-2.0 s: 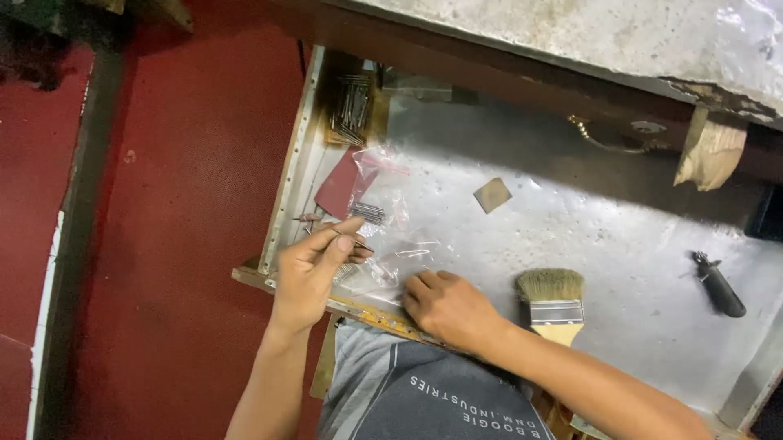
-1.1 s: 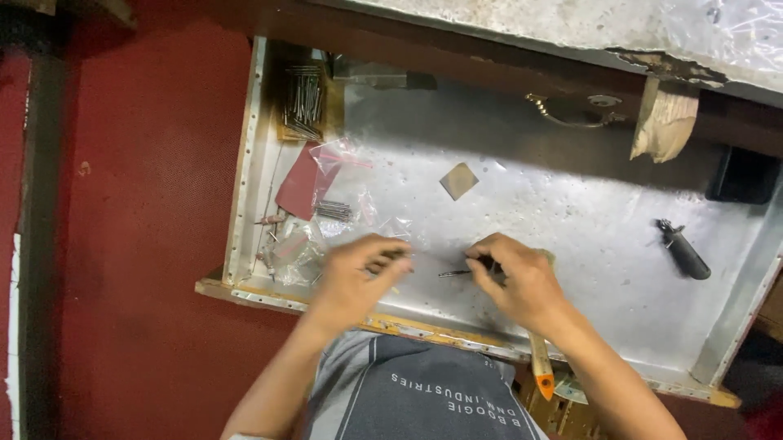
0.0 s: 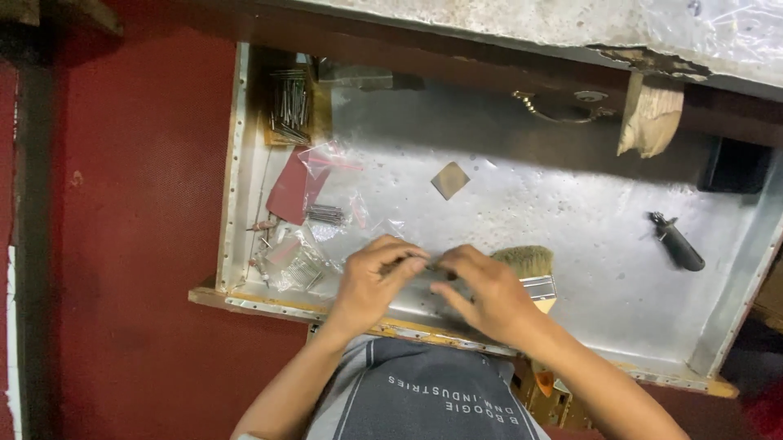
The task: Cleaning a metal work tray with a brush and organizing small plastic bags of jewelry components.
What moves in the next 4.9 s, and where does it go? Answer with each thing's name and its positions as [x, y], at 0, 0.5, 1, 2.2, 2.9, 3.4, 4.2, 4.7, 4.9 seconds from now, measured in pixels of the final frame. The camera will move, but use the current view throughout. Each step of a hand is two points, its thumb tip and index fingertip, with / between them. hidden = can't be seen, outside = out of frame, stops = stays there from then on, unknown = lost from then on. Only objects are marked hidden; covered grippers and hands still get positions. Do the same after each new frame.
bunch of thin metal burs: [410, 259] [289, 235] [392, 267] [449, 245] [464, 241] [465, 234] [442, 241] hidden hidden
small clear bag full of metal bits: [289, 257] [289, 257] [289, 257] [286, 249] [381, 235] [389, 227] [419, 254] [438, 256] [445, 262]
left hand: [421, 261]/[425, 252] [290, 235]/[297, 218] [400, 285]/[371, 213] [264, 253]/[274, 245] [370, 225]/[377, 218] [410, 237]/[401, 224] [425, 252]/[435, 235] [442, 263]/[442, 216] [444, 273]/[445, 253]
right hand: [434, 286]/[438, 279] [389, 233]/[399, 229] [392, 271]/[377, 261] [446, 244]/[441, 239] [470, 236]/[465, 231] [478, 226]/[476, 217] [438, 241]/[432, 236] [453, 272]/[454, 266] [465, 272]/[471, 270]

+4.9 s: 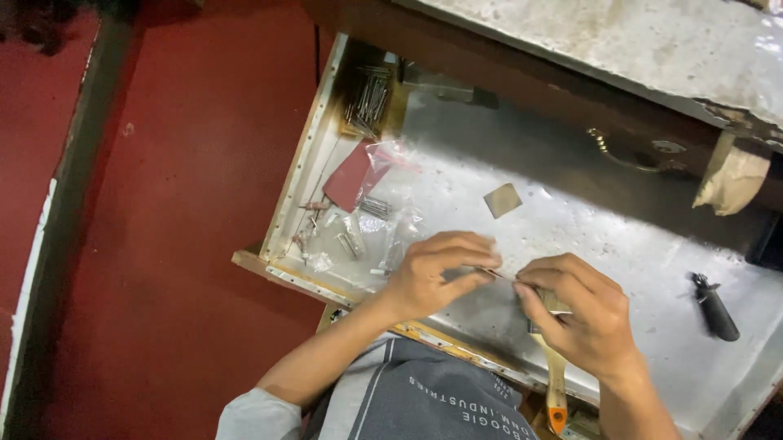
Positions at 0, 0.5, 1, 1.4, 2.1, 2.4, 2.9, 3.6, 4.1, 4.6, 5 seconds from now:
wooden paintbrush with orange tip: [552, 352] [552, 352] [552, 352] [552, 352] [552, 352] [552, 352] [552, 352] [551, 344] [552, 336] [529, 341] [526, 336]
small clear bag full of metal bits: [494, 273] [392, 280] [312, 247] [317, 242] [341, 223] [364, 217] [366, 87] [345, 93] stops
clear zip bag with a row of steel burs: [379, 198] [379, 198] [379, 198] [383, 196] [419, 189] [394, 199] [430, 132] [401, 115] stops
small clear bag with a few metal bits: [349, 242] [349, 242] [349, 242] [349, 242] [360, 226] hidden hidden hidden hidden hidden hidden
small numbered zip bag with red strip: [398, 242] [398, 242] [398, 242] [398, 242] [398, 242] [398, 242] [398, 242] [398, 242] [398, 242] [375, 242] [360, 242]
small empty clear zip bag: hidden hidden hidden hidden hidden hidden hidden hidden [332, 213] [339, 197] [340, 200]
left hand: [490, 283]/[497, 263] [395, 274]/[402, 266] [324, 250]/[319, 244] [318, 251]/[310, 236] [329, 238]/[327, 233] [377, 223]/[370, 220] [351, 90]/[347, 91] [424, 251]/[408, 194] [333, 222]/[319, 169] [402, 220]/[412, 188] [374, 245]/[376, 229]
right hand: [519, 284]/[525, 283] [509, 307]/[512, 293] [438, 218]/[447, 209] [401, 191]/[404, 182] [438, 177]/[441, 184] [407, 209]/[412, 210] [445, 141]/[448, 141] [613, 381]/[538, 324] [561, 337]/[532, 317] [535, 337]/[512, 318] [528, 327]/[508, 312]

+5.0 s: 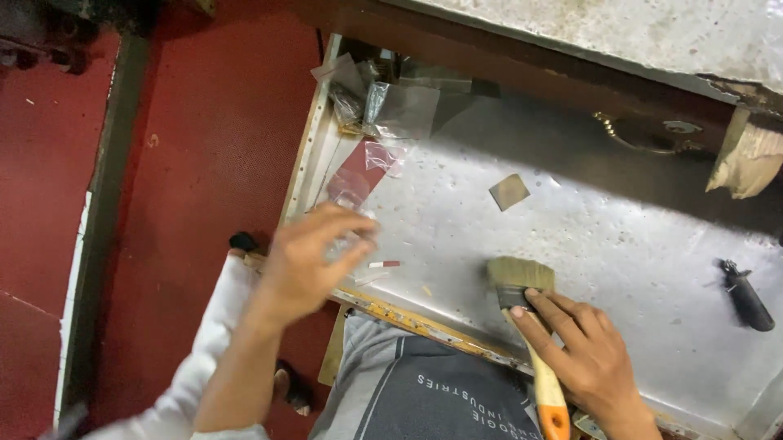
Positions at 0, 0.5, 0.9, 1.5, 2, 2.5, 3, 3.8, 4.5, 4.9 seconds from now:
wooden paintbrush with orange tip: [535, 332] [516, 312] [516, 312] [516, 312] [515, 316] [581, 321] [543, 319] [653, 309] [636, 323] [649, 284]
small square metal sheet: [509, 192] [509, 192] [509, 192] [509, 192] [509, 192] [509, 192] [509, 192] [526, 188] [538, 236] [501, 230]
small numbered zip bag with red strip: [355, 242] [514, 341] [516, 323] [522, 342] [355, 232] [370, 245] stops
left hand: [374, 244]/[375, 228] [510, 347]/[517, 324] [494, 317]/[503, 308] [506, 335]/[512, 329] [356, 226]/[343, 195] [398, 292]/[414, 304] [400, 238]/[393, 233] [514, 208]/[512, 179] [536, 247]/[551, 222] [506, 240]/[514, 232]
right hand: [538, 323]/[516, 308] [521, 336]/[518, 331] [526, 328]/[529, 316] [514, 334]/[521, 333] [532, 336]/[489, 301] [553, 316]/[559, 299] [511, 324]/[499, 297] [609, 297]/[627, 280] [592, 297]/[601, 282] [609, 273]/[615, 262]

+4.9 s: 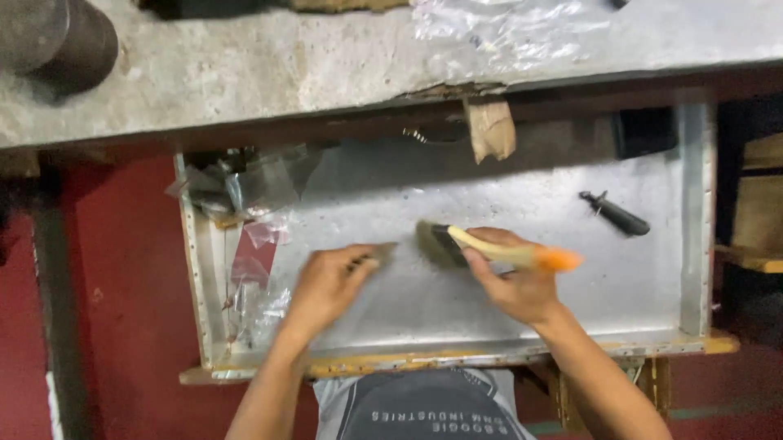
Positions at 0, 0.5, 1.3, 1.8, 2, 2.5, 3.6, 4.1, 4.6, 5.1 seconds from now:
wooden paintbrush with orange tip: [492, 249] [423, 240] [468, 286] [449, 281] [482, 235] [474, 278] [314, 247] [361, 285] [541, 290] [576, 259]
small square metal sheet: [380, 253] [300, 263] [300, 263] [378, 196] [311, 265] [312, 273] stops
black-handled hand vise: [617, 214] [617, 214] [617, 214] [617, 214] [617, 214] [617, 214] [554, 245] outside outside hidden
left hand: [377, 263]/[384, 251] [318, 339]/[330, 308] [383, 214]/[381, 203] [381, 201]/[382, 195] [326, 289]/[310, 267] [402, 270]/[428, 248] [365, 243]/[349, 232] [400, 285]/[397, 264] [433, 280]/[436, 255] [179, 248]/[156, 236]
right hand: [464, 253]/[465, 241] [404, 253]/[404, 227] [447, 300]/[445, 280] [442, 294]/[433, 293] [474, 255]/[469, 243] [458, 294]/[450, 274] [553, 256]/[555, 237] outside [537, 281]/[548, 270] [591, 271]/[609, 237]

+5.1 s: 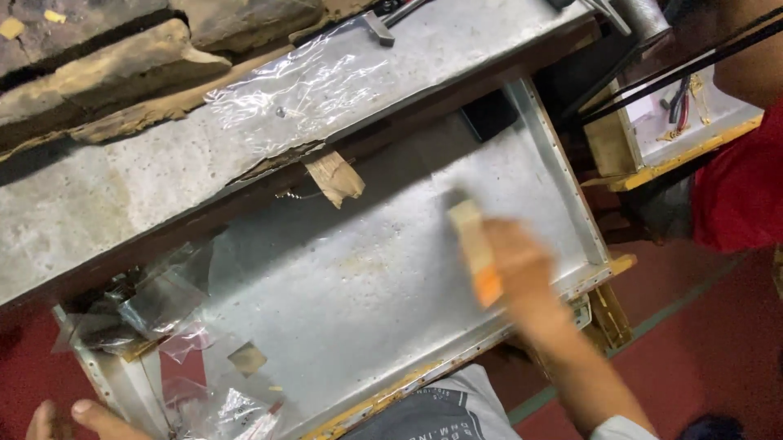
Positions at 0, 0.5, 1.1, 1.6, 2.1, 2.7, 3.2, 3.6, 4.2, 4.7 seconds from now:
wooden paintbrush with orange tip: [472, 244] [528, 263] [420, 265] [440, 242] [414, 140] [297, 282] [362, 271] [376, 288] [486, 255] [390, 282]
left hand: [83, 406]/[48, 406] [108, 388]/[74, 386] [104, 387]/[81, 382] [365, 413]/[350, 395] [359, 414]/[350, 393] [222, 350]/[202, 335] [211, 353]/[196, 338] [205, 352]/[195, 341] [190, 348]/[192, 340] [192, 345]/[194, 340]
right hand: [491, 249]/[488, 216] [530, 275]/[533, 232] [425, 270]/[424, 235] [449, 236]/[447, 222] [410, 148]/[418, 152] [329, 295]/[311, 295] [389, 280]/[372, 278] [401, 286]/[392, 286] [496, 276]/[490, 263] [400, 281]/[391, 237]

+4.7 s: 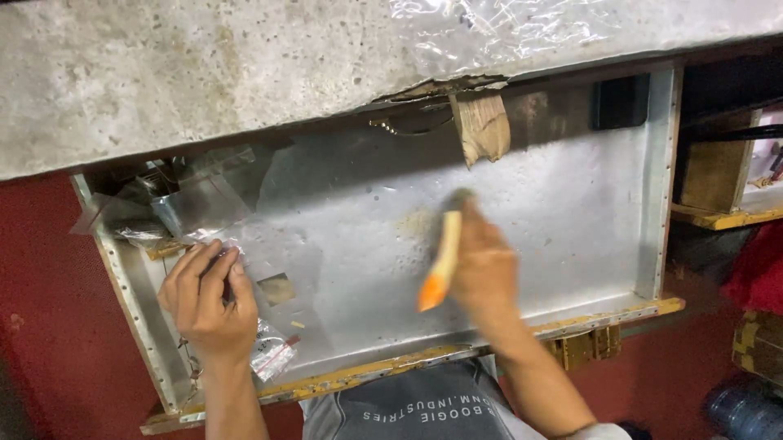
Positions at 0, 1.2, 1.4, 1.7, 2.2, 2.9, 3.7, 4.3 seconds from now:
wooden paintbrush with orange tip: [448, 247] [459, 285] [611, 238] [487, 263] [423, 227] [465, 265] [521, 284] [714, 348]
left hand: [229, 257]/[231, 252] [202, 290]/[197, 281] [201, 296]/[195, 287] [205, 303]/[202, 293] [182, 325]/[177, 315] [85, 376]/[75, 362] [343, 327]/[347, 291] [368, 335]/[414, 261]
right hand: [455, 248]/[469, 201] [470, 243]/[463, 227] [579, 228]/[598, 232] [468, 253]/[473, 228] [425, 208]/[410, 191] [420, 304]/[415, 295] [555, 308]/[516, 256] outside/[478, 241]

